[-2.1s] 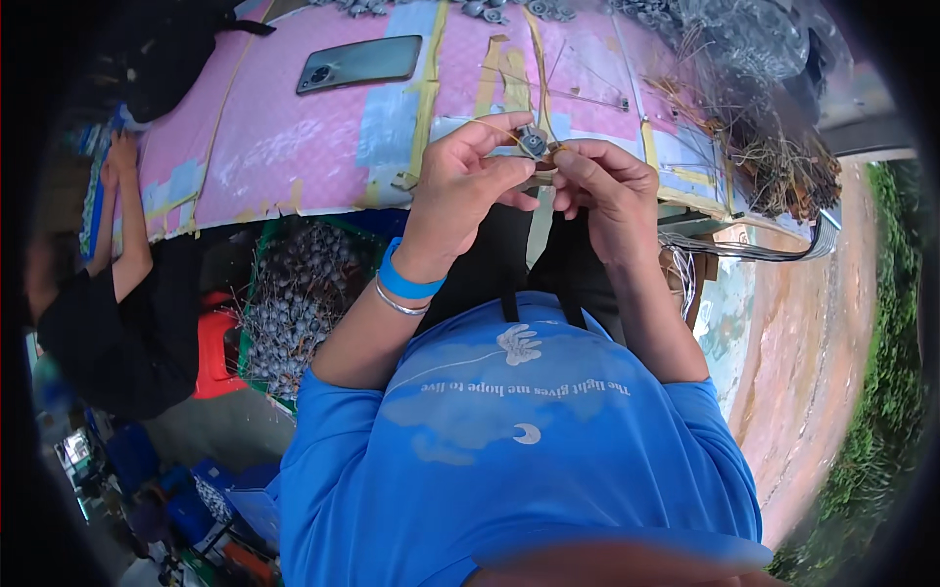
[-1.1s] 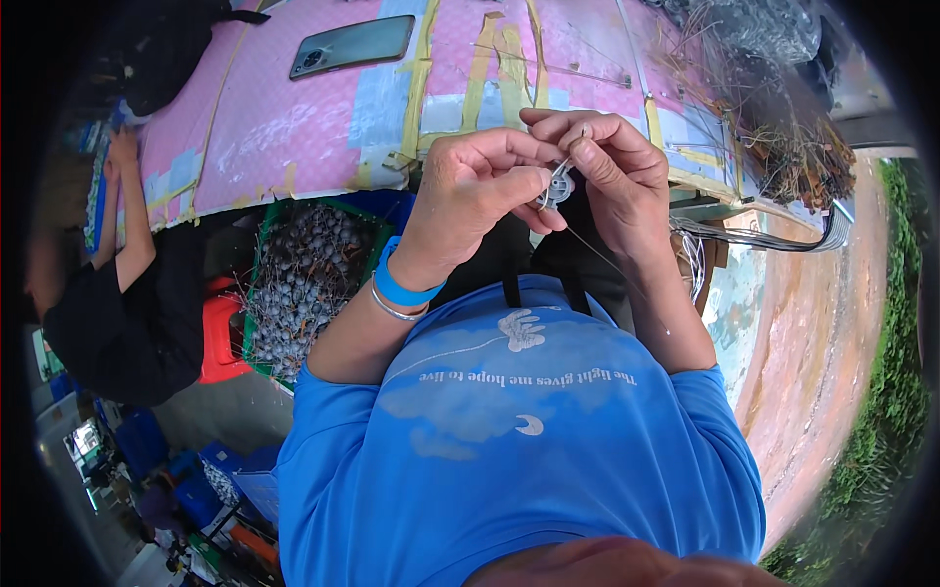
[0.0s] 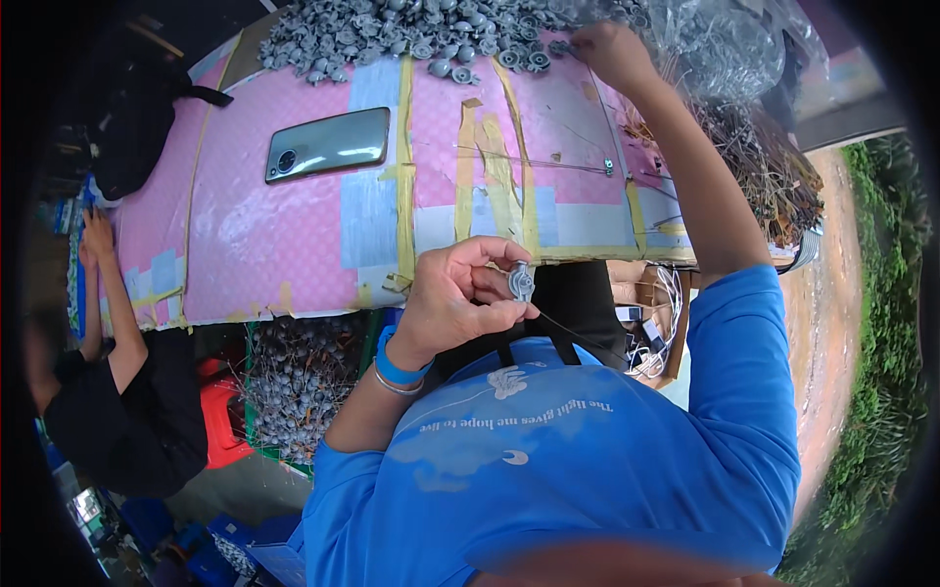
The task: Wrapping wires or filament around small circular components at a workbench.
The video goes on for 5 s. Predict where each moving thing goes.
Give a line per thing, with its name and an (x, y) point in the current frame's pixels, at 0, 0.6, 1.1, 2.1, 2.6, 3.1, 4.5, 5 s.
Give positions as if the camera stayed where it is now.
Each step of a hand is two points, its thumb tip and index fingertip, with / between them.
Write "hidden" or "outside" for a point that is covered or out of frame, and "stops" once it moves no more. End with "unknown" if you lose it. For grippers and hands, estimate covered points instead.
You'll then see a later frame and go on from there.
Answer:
gray round plastic housing: (521, 282) (489, 264) (514, 295) (533, 275) (499, 321) (458, 330) hidden hidden
thin two-lead wire piece: (540, 313) (518, 313) (564, 338) (552, 301) (512, 364) (467, 367) hidden hidden
gray domed plastic cap: (560, 48) (519, 234) (526, 289) (542, 265) (507, 316) (465, 324) hidden hidden
thin two-lead wire piece: (558, 160) (558, 160) (558, 160) (558, 160) (558, 160) (558, 160) (558, 160) (600, 176)
left hand: (519, 307)/(523, 256) (500, 290)/(485, 236) (518, 304)/(516, 272) (533, 288)/(525, 251) (492, 333)/(490, 307) (450, 346)/(444, 319) (402, 71)/(403, 53) (430, 80)/(432, 71)
right hand: (582, 46)/(576, 36) (531, 253)/(525, 222) (535, 302)/(530, 285) (554, 275)/(549, 245) (528, 324)/(514, 296) (498, 298)/(482, 290) (622, 172)/(618, 156) (612, 169)/(611, 158)

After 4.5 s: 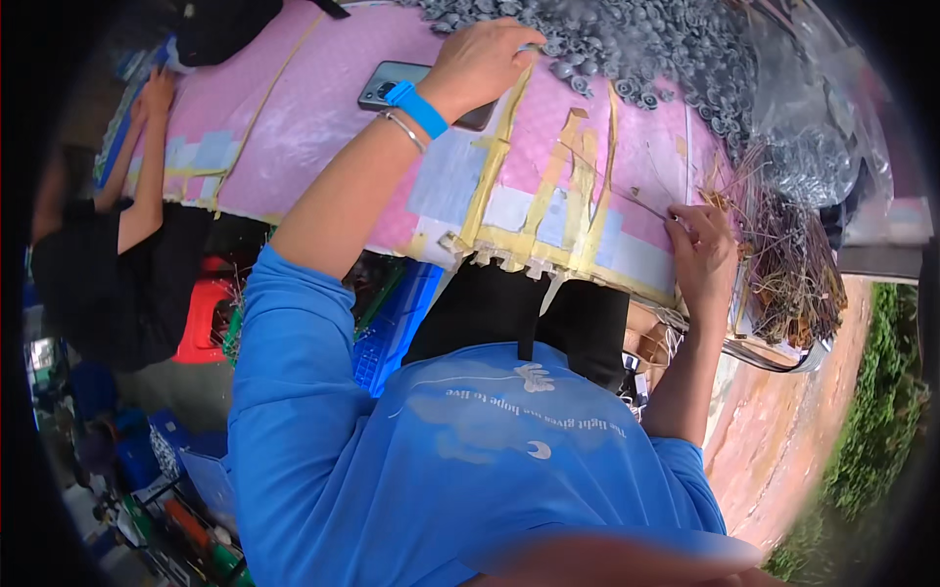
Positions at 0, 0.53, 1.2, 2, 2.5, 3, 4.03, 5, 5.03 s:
gray round plastic housing: hidden (544, 66) (490, 175) (573, 259) (563, 263) (581, 325) (543, 277) stops
thin two-lead wire piece: (636, 197) (668, 222) (631, 283) (601, 316) (585, 322) (579, 392) (576, 321) hidden hidden
gray domed plastic cap: hidden hidden hidden hidden hidden hidden (584, 84) (552, 267) (555, 271)
left hand: (524, 57)/(530, 41) (548, 76)/(552, 68) (494, 183)/(502, 153) (567, 266)/(580, 228) (553, 259)/(570, 237) (574, 310)/(592, 298) (543, 302)/(551, 252) (542, 290)/(540, 242) (544, 294)/(544, 246)
right hand: (681, 225)/(682, 209) (674, 219)/(676, 209) (630, 285)/(640, 276) (609, 289)/(612, 288) (593, 299)/(598, 298) (598, 291)/(580, 279) (602, 104)/(604, 87) (564, 283)/(563, 257) (566, 289)/(563, 264)

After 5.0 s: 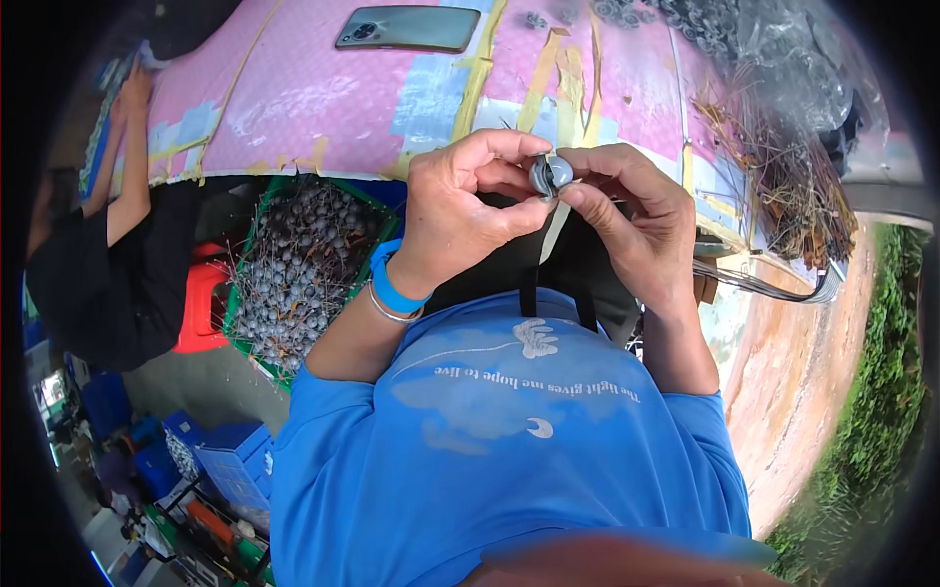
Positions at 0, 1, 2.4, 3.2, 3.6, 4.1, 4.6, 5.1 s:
gray round plastic housing: (540, 176) (599, 185) (533, 232) hidden hidden hidden hidden hidden
gray domed plastic cap: (558, 170) (609, 184) (543, 229) hidden hidden hidden hidden hidden
gray round plastic housing: hidden hidden hidden hidden hidden (552, 29) (565, 119) (560, 209)
left hand: (549, 200)/(543, 148) (585, 193)/(622, 153) (527, 247)/(526, 212) (219, 366)/(201, 357) (339, 114)/(341, 99) (557, 36)/(552, 24) (580, 139)/(582, 115) (571, 222)/(578, 196)
right hand: (572, 189)/(567, 164) (632, 176)/(617, 142) (576, 225)/(557, 207) (510, 211)/(482, 194) (838, 422)/(853, 386) (674, 167)/(682, 155) (679, 111)/(688, 116) (723, 209)/(738, 209)

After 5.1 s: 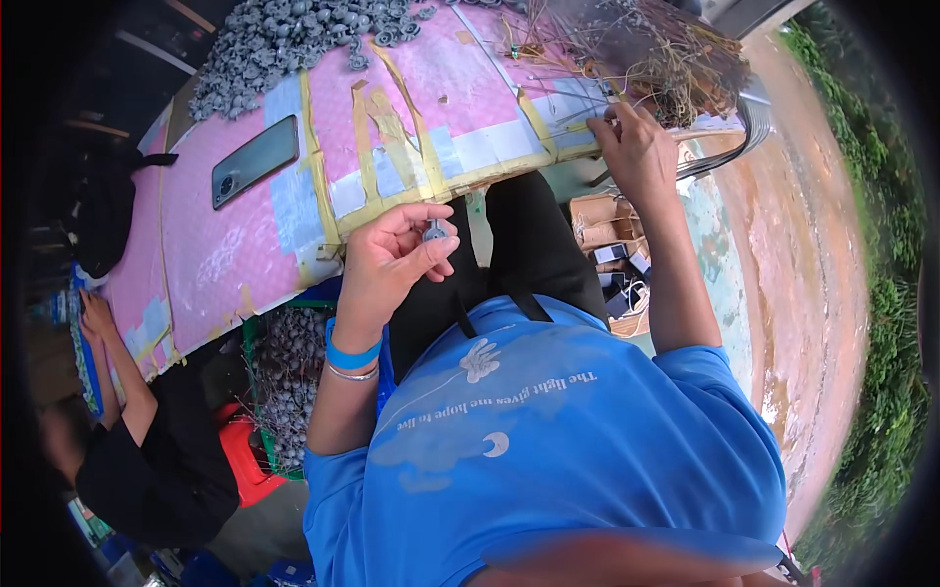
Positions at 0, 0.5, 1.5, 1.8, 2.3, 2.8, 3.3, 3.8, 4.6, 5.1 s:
gray round plastic housing: (435, 233) (440, 249) (427, 188) (455, 237) (449, 237) (432, 232) (420, 232) (430, 224) (424, 232) (409, 214)
thin two-lead wire piece: (608, 97) (579, 138) (464, 220) (492, 288) (488, 266) (468, 258) (467, 246) (474, 220) (482, 238) (455, 214)
gray domed plastic cap: hidden hidden hidden hidden hidden hidden hidden hidden (434, 78) (415, 185)
left hand: (447, 239)/(445, 211) (451, 254)/(450, 230) (413, 188)/(425, 163) (435, 215)/(452, 194) (429, 218)/(439, 209) (416, 217)/(419, 208) (434, 255)/(415, 204) (439, 243)/(427, 201) (439, 248)/(414, 211) (427, 228)/(394, 193)
right hand: (596, 123)/(612, 113) (585, 157)/(602, 152) (480, 222)/(483, 219) (471, 182)/(453, 189) (450, 177)/(431, 179) (423, 181)/(408, 188) (406, 179)/(394, 178) (417, 30)/(425, 24) (440, 77)/(443, 70) (434, 191)/(422, 169)

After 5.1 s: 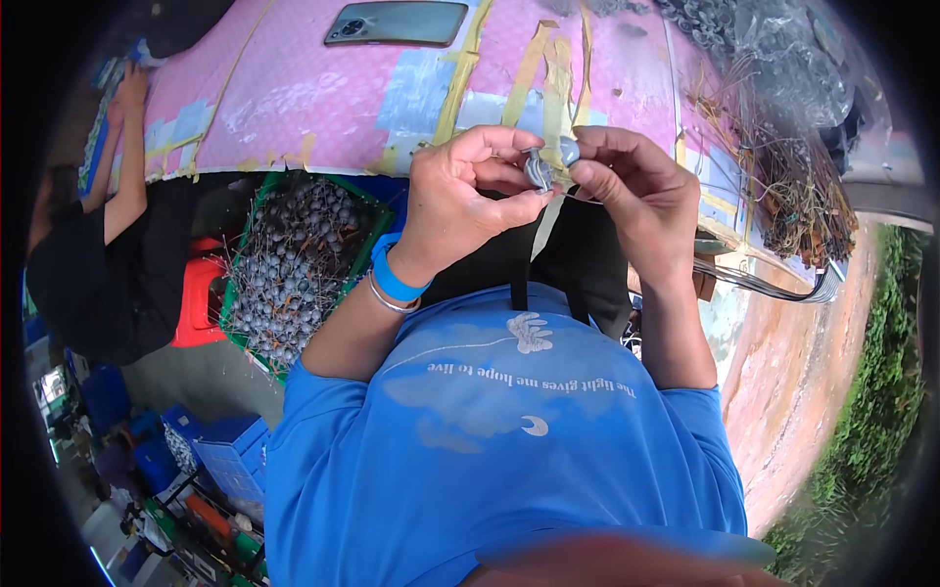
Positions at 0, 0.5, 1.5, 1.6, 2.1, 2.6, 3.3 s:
gray round plastic housing: (538, 170) (535, 182) (585, 167) (588, 175) (560, 217) (430, 214) hidden
thin two-lead wire piece: (580, 200) (589, 185) (609, 152) (628, 171) (562, 277) (438, 270) hidden
gray domed plastic cap: (567, 151) (547, 177) (596, 160) (598, 171) (569, 214) (437, 211) hidden
left hand: (547, 194)/(536, 142) (537, 196)/(541, 157) (582, 188)/(580, 130) (572, 191)/(574, 154) (557, 234)/(553, 198) (420, 234)/(414, 206) (334, 135)/(332, 106)
right hand: (582, 168)/(581, 141) (559, 190)/(554, 173) (612, 168)/(601, 135) (610, 186)/(607, 150) (582, 233)/(578, 203) (503, 188)/(490, 180) unknown

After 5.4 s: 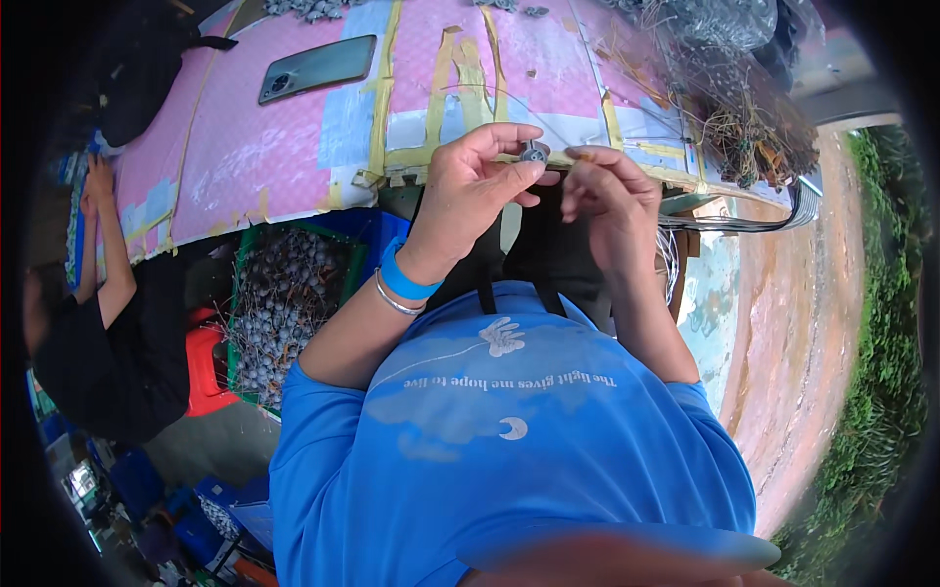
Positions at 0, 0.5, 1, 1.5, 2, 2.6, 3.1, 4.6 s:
gray round plastic housing: (533, 154) (555, 168) (519, 166) (543, 211) (511, 187) (464, 167) (480, 187) (497, 176)
thin two-lead wire piece: (560, 136) (584, 186) (551, 196) (552, 248) (539, 237) (500, 199) (514, 190) hidden
gray domed plastic cap: hidden hidden hidden hidden hidden (523, 8) hidden (506, 169)
left hand: (540, 164)/(544, 136) (562, 184)/(565, 153) (513, 164)/(520, 139) (533, 196)/(548, 180) (502, 167)/(517, 160) (469, 186)/(468, 137) (481, 208)/(482, 163) (490, 194)/(499, 149)
right hand: (589, 167)/(574, 161) (594, 194)/(572, 184) (558, 201)/(545, 192) (555, 172)/(537, 154) (533, 138)/(516, 138) (499, 61)/(493, 52) (546, 24)/(547, 16) (514, 181)/(504, 158)

